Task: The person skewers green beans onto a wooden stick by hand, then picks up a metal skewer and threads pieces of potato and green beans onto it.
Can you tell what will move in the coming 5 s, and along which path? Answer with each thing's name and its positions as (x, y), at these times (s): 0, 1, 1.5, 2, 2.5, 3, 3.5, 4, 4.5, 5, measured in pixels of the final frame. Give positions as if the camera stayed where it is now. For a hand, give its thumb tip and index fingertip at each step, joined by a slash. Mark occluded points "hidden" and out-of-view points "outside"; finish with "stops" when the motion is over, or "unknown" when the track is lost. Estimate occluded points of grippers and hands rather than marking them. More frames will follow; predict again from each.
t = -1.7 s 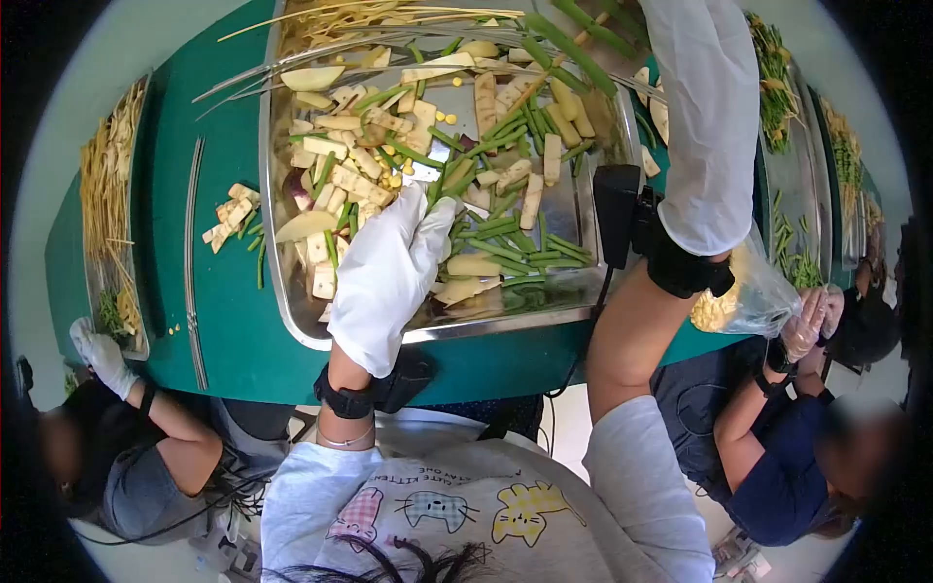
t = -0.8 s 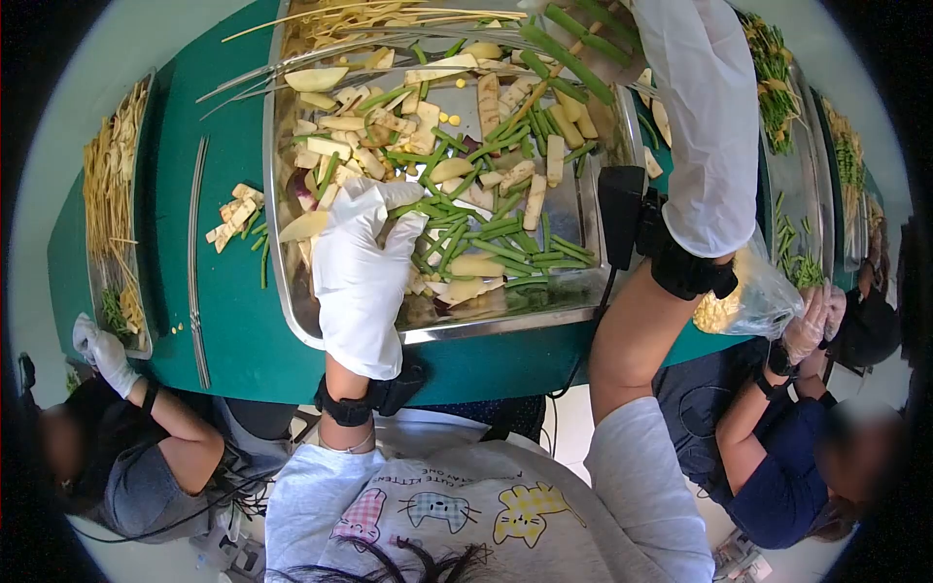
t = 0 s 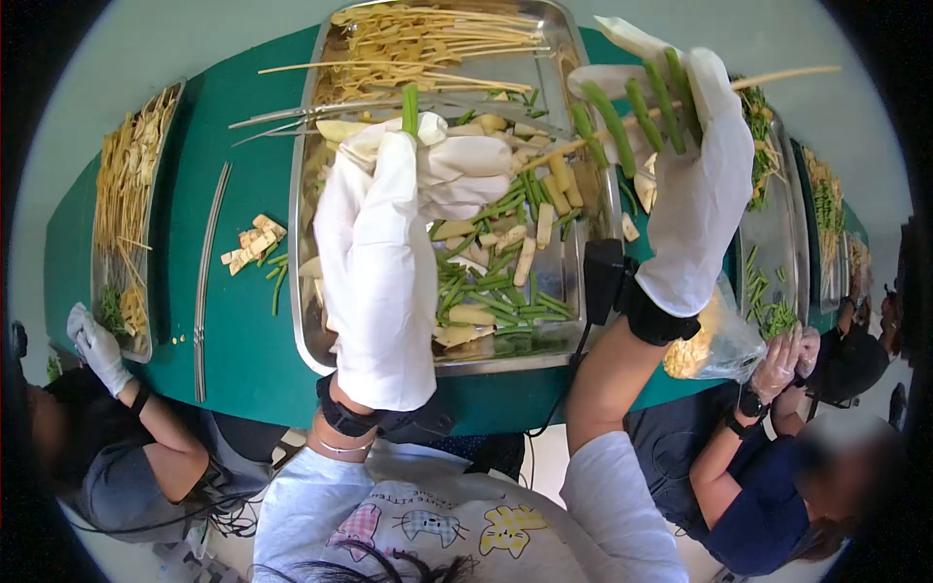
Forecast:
wooden skewer with green beans: (641, 115) (659, 81) (631, 77) (676, 123) (687, 153) (687, 146) (690, 155) (667, 121) (669, 126) (670, 128)
green bean piece: (410, 115) (416, 45) (452, 44) (465, 62) (455, 59) (460, 60) (462, 62) (464, 61) (471, 70) (472, 70)
left hand: (392, 144)/(427, 131) (389, 59)/(435, 45) (424, 48)/(473, 44) (438, 60)/(485, 49) (443, 50)/(482, 37) (446, 66)/(474, 32) (451, 72)/(477, 38) (446, 73)/(474, 48) (455, 78)/(468, 60) (454, 76)/(475, 58)
right hand: (678, 102)/(677, 54) (702, 54)/(687, 5) (646, 68)/(674, 18) (696, 124)/(755, 107) (713, 141)/(758, 128) (713, 131)/(753, 106) (721, 142)/(762, 137) (685, 113)/(735, 73) (689, 111)/(729, 85) (680, 112)/(708, 71)

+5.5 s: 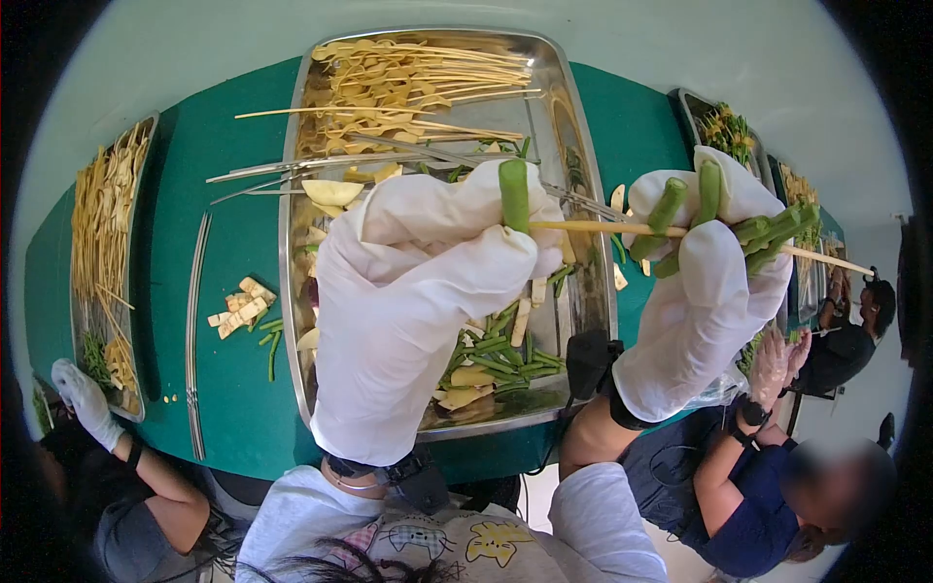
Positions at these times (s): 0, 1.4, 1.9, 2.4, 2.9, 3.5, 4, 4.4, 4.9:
wooden skewer with green beans: (682, 232) (681, 227) (680, 229) (673, 213) (679, 230) (624, 181) (623, 158) (621, 165) (632, 180)
green bean piece: (515, 203) (523, 218) (539, 241) (529, 232) (518, 217) (425, 139) (406, 136) (394, 150) (425, 158)
left hand: (508, 229)/(501, 173) (513, 247)/(498, 185) (529, 282)/(488, 209) (516, 256)/(485, 190) (505, 253)/(489, 197) (421, 194)/(408, 124) (411, 212)/(399, 112) (395, 247)/(382, 150) (429, 231)/(404, 177)
right hand: (699, 225)/(726, 174) (693, 225)/(699, 152) (692, 224)/(683, 148) (685, 214)/(675, 144) (677, 222)/(689, 152) (762, 196)/(703, 139) (776, 244)/(756, 156) (756, 195)/(729, 143) (758, 218)/(729, 158)

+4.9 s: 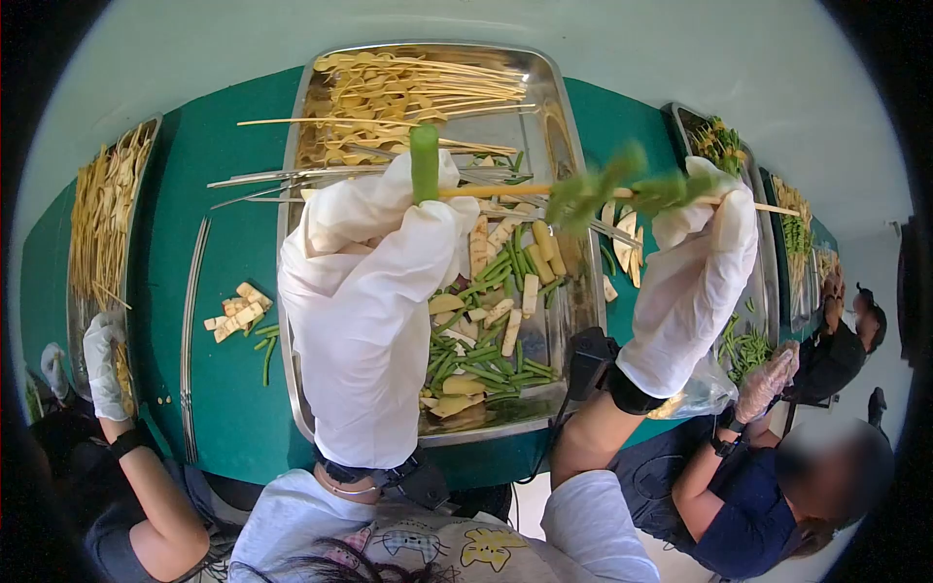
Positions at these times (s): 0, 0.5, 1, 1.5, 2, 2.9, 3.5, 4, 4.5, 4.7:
wooden skewer with green beans: (618, 192) (618, 192) (621, 197) (621, 199) (621, 202) (626, 206) (628, 221) (632, 222) (626, 225) (628, 229)
green bean piece: (426, 171) (434, 172) (450, 179) (449, 180) (450, 180) (454, 180) (469, 197) (475, 201) (458, 191) (465, 198)
left hand: (428, 236)/(406, 187) (435, 240)/(416, 185) (447, 236)/(425, 186) (447, 243)/(432, 190) (449, 241)/(432, 190) (428, 231)/(429, 188) (445, 246)/(439, 207) (450, 246)/(444, 208) (432, 233)/(434, 203) (439, 238)/(439, 213)
right hand: (738, 226)/(711, 170) (735, 208)/(701, 164) (739, 212)/(704, 171) (738, 212)/(703, 180) (738, 217)/(704, 181) (736, 216)/(705, 180) (743, 234)/(725, 200) (738, 233)/(726, 201) (735, 272)/(727, 214) (736, 281)/(728, 217)

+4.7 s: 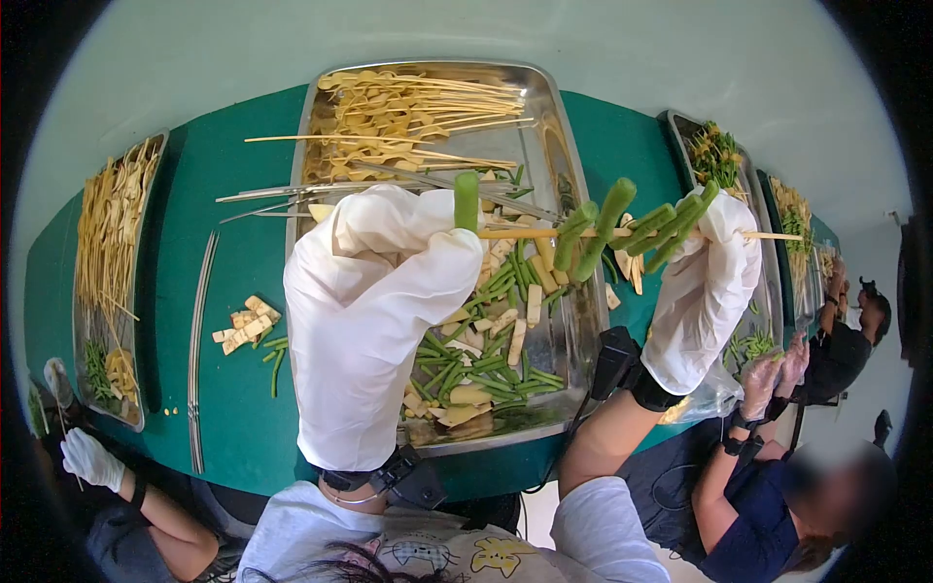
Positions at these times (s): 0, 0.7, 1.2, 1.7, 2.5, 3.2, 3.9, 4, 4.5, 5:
wooden skewer with green beans: (622, 232) (626, 238) (624, 211) (637, 218) (636, 279) (603, 315) (606, 316) (604, 316) (599, 312) (601, 273)
green bean piece: (466, 206) (470, 207) (484, 212) (491, 193) (488, 206) (440, 223) (451, 223) (449, 225) (445, 217) (463, 197)
left hand: (443, 243)/(442, 220) (444, 241)/(444, 223) (459, 218)/(460, 218) (457, 207)/(472, 193) (448, 230)/(469, 195) (381, 274)/(426, 213) (360, 263)/(434, 208) (366, 260)/(438, 211) (369, 268)/(437, 213) (415, 215)/(457, 176)
right hand: (729, 275)/(718, 215) (737, 265)/(714, 214) (761, 220)/(732, 176) (753, 229)/(758, 200) (784, 284)/(741, 289) (787, 344)/(717, 349) (788, 347)/(717, 338) (789, 348)/(717, 339) (790, 337)/(718, 333) (765, 304)/(727, 300)

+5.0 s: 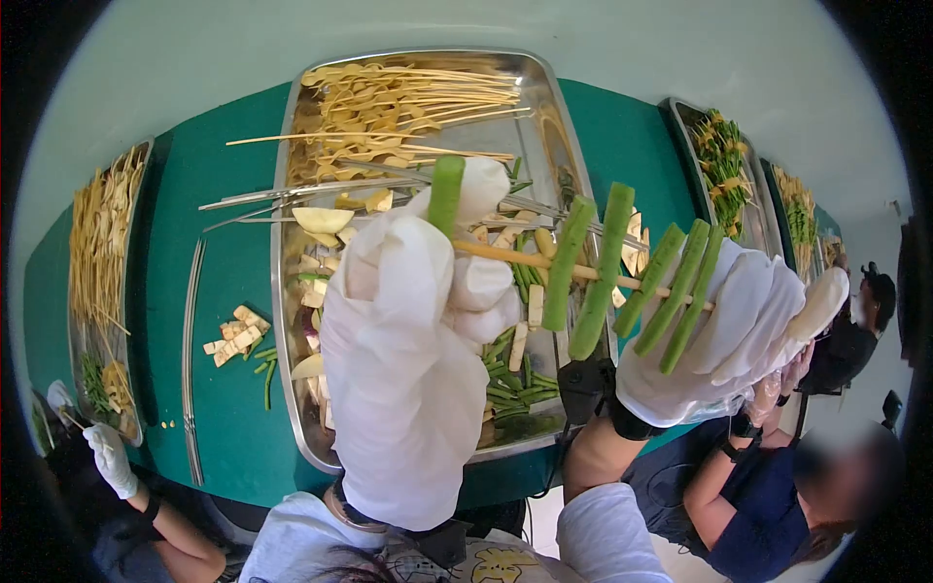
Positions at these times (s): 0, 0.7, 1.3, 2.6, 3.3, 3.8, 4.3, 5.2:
wooden skewer with green beans: (608, 277) (623, 277) (599, 306) (556, 281) (578, 299) (578, 301) (602, 301) (612, 274)
green bean piece: (445, 204) (474, 204) (422, 235) (361, 205) (388, 226) (391, 230) (428, 237) (464, 209)
left hand: (381, 233)/(440, 177) (461, 251)/(494, 199) (347, 309)/(463, 234) (319, 273)/(411, 200) (341, 294)/(418, 207) (338, 295)/(400, 213) (424, 280)/(459, 202) (434, 256)/(495, 198)
right hand: (785, 312)/(746, 309) (786, 287)/(779, 249) (770, 319)/(771, 266) (840, 305)/(760, 362) (841, 327)/(764, 366) (845, 324)/(759, 375) (839, 318)/(767, 362) (825, 272)/(774, 330)

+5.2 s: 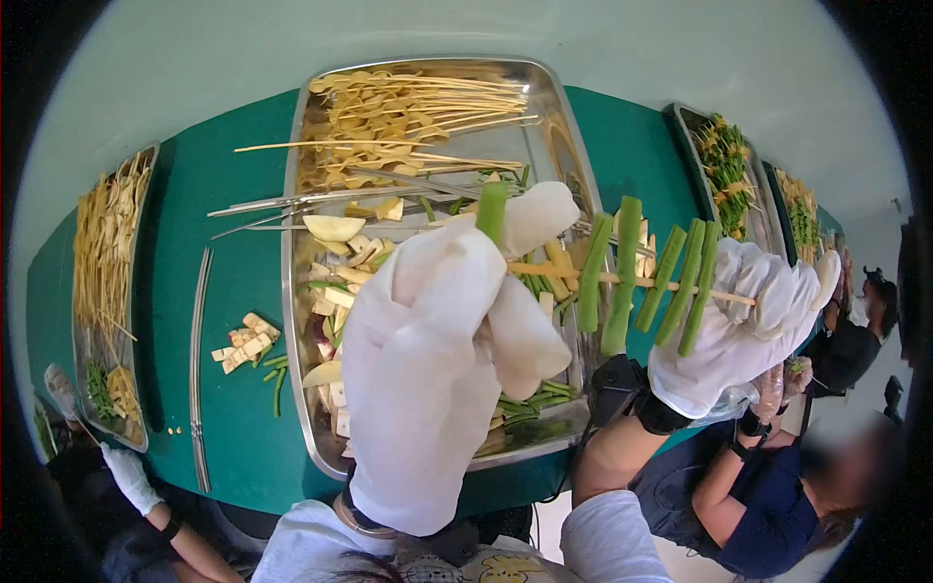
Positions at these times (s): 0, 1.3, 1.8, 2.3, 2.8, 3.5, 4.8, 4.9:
wooden skewer with green beans: (624, 280) (613, 295) (612, 293) (607, 287) (605, 287) (602, 286) (612, 318) (597, 315)
green bean piece: (491, 219) (482, 213) (479, 213) (473, 213) (466, 212) (463, 207) (429, 221) (425, 211)
left hand: (465, 265)/(519, 208) (444, 260)/(521, 229) (446, 254)/(528, 230) (438, 255)/(517, 238) (437, 256)/(511, 237) (427, 241)/(515, 220) (414, 292)/(458, 208) (426, 297)/(454, 213)
right hand: (828, 274)/(780, 332) (838, 446)/(777, 446) (837, 376)/(779, 406) (832, 388)/(770, 405) (827, 382)/(768, 402) (834, 379)/(768, 398) (829, 387)/(778, 418) (831, 394)/(775, 422)

